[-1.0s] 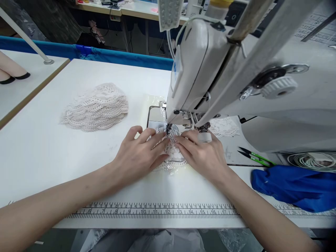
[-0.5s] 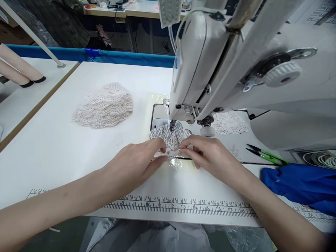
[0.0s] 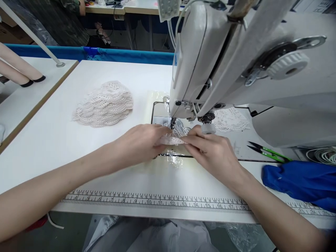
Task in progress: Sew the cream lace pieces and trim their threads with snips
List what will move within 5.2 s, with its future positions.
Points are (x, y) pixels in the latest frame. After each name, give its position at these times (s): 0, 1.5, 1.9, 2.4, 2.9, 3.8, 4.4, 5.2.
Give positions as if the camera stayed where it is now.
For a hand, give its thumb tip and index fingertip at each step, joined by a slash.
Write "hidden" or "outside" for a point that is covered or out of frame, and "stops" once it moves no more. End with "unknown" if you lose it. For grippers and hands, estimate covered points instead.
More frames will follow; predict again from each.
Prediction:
cream lace piece: (173, 137) (172, 134) (171, 130) (173, 131) (172, 130) (167, 122) (167, 118) (164, 115)
left hand: (165, 142)/(168, 140) (165, 148)/(176, 141) (166, 139)/(175, 133) (171, 130)/(171, 139) (166, 147)/(175, 142) (169, 143)/(174, 134) (168, 143)/(173, 134) (168, 140)/(174, 130)
right hand: (187, 142)/(180, 140) (184, 144)/(175, 148) (183, 136)/(176, 137) (178, 134)/(176, 135) (180, 142)/(176, 144) (178, 138)/(176, 134) (178, 139)/(176, 133) (178, 136)/(177, 128)

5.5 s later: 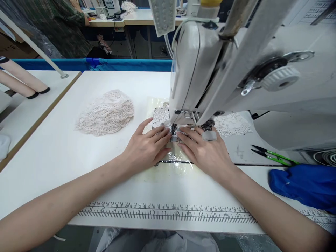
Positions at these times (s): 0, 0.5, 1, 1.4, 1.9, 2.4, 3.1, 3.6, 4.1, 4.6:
cream lace piece: (165, 120) (164, 124) (175, 152) (177, 152) (179, 150) (176, 147) (176, 144) (175, 142) (174, 138) (173, 133)
left hand: (169, 147)/(175, 136) (169, 146)/(165, 136) (170, 148)/(175, 140) (175, 152)/(176, 140) (175, 152)/(177, 139) (176, 162)/(175, 146) (168, 158)/(176, 152) (168, 154)/(176, 149) (167, 149)/(175, 144) (170, 152)/(173, 142)
right hand: (180, 143)/(179, 134) (188, 139)/(181, 137) (187, 143)/(179, 137) (182, 141)/(180, 132) (182, 142)/(181, 133) (185, 146)/(178, 142) (186, 156)/(178, 154) (185, 153)/(177, 152) (183, 150)/(175, 148) (183, 148)/(176, 147)

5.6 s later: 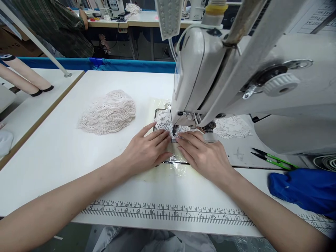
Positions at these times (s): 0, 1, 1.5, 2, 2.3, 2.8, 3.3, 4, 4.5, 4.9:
cream lace piece: (169, 125) (148, 164) (158, 158) (164, 151) (170, 157) (169, 160) (170, 160) (167, 168) (167, 167) (163, 166)
left hand: (173, 151)/(173, 138) (160, 146)/(166, 137) (168, 136)/(159, 144) (172, 154)/(163, 152) (165, 154)/(159, 166) (162, 154)/(159, 166) (163, 156)/(162, 164) (164, 159)/(175, 159) (170, 162)/(175, 157) (169, 162)/(166, 168)
right hand: (181, 145)/(177, 140) (190, 140)/(184, 136) (167, 168)/(166, 156) (174, 154)/(177, 153) (180, 154)/(177, 149) (181, 159)/(176, 156) (182, 160)/(178, 163) (178, 162)/(178, 165) stops

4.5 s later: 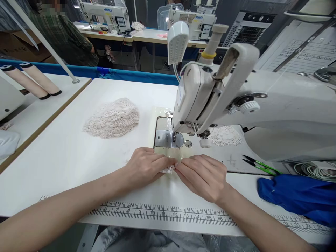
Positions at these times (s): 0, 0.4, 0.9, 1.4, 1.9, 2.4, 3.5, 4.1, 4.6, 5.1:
cream lace piece: (169, 169) (164, 169) (164, 150) (165, 145) (165, 141) (164, 140) (164, 138) (171, 143) (165, 139) (165, 137)
left hand: (171, 165)/(175, 160) (169, 165)/(167, 171) (170, 160)/(176, 155) (175, 162)/(176, 149) (175, 156)/(176, 146) (175, 156)/(176, 145) (160, 145)/(164, 150) (175, 143)/(172, 151) (168, 154)/(175, 150) (170, 152)/(175, 148)
right hand: (179, 163)/(178, 167) (178, 163)/(177, 166) (178, 147)/(178, 152) (186, 152)/(176, 149) (185, 151)/(177, 144) (185, 150)/(179, 145) (177, 153)/(175, 149) (180, 144)/(178, 144) (182, 152)/(178, 153) (184, 151)/(178, 152)

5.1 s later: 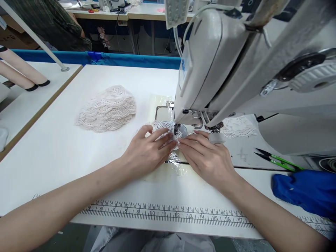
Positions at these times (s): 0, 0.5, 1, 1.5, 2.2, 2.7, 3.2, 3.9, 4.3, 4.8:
cream lace piece: (165, 130) (165, 129) (165, 128) (165, 128) (163, 124) (163, 122) (163, 120) (167, 124) (173, 155) (181, 147)
left hand: (171, 147)/(177, 142) (174, 151)/(178, 142) (172, 154)/(178, 145) (173, 153)/(179, 143) (172, 150)/(176, 140) (173, 149)/(177, 140) (173, 148)/(176, 138) (166, 139)/(170, 130) (164, 143)/(170, 141) (163, 145)/(179, 144)
right hand: (187, 146)/(180, 146) (189, 143)/(179, 140) (196, 142)/(185, 138) (193, 144)/(180, 142) (193, 143)/(181, 140) (192, 142)/(181, 138) (193, 141)/(182, 135) (189, 146)/(176, 145) (182, 150)/(177, 149) (187, 142)/(186, 139)

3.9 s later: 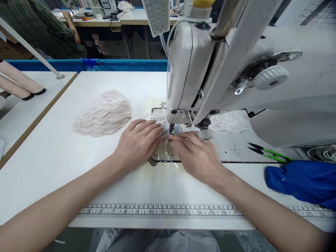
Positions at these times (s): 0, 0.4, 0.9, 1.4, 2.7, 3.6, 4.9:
cream lace piece: (161, 125) (168, 154) (176, 146) (178, 145) (181, 133) (181, 132) (181, 130)
left hand: (161, 139)/(165, 130) (159, 143)/(165, 141) (159, 145)/(174, 144) (163, 150)/(174, 146) (163, 151)/(171, 148) (163, 148)/(171, 142) (163, 141)/(169, 133)
right hand: (183, 145)/(172, 145) (177, 149)/(173, 148) (182, 141)/(181, 138) (187, 138)/(176, 129) (186, 146)/(176, 146) (186, 145)/(176, 145) (188, 142)/(174, 138)

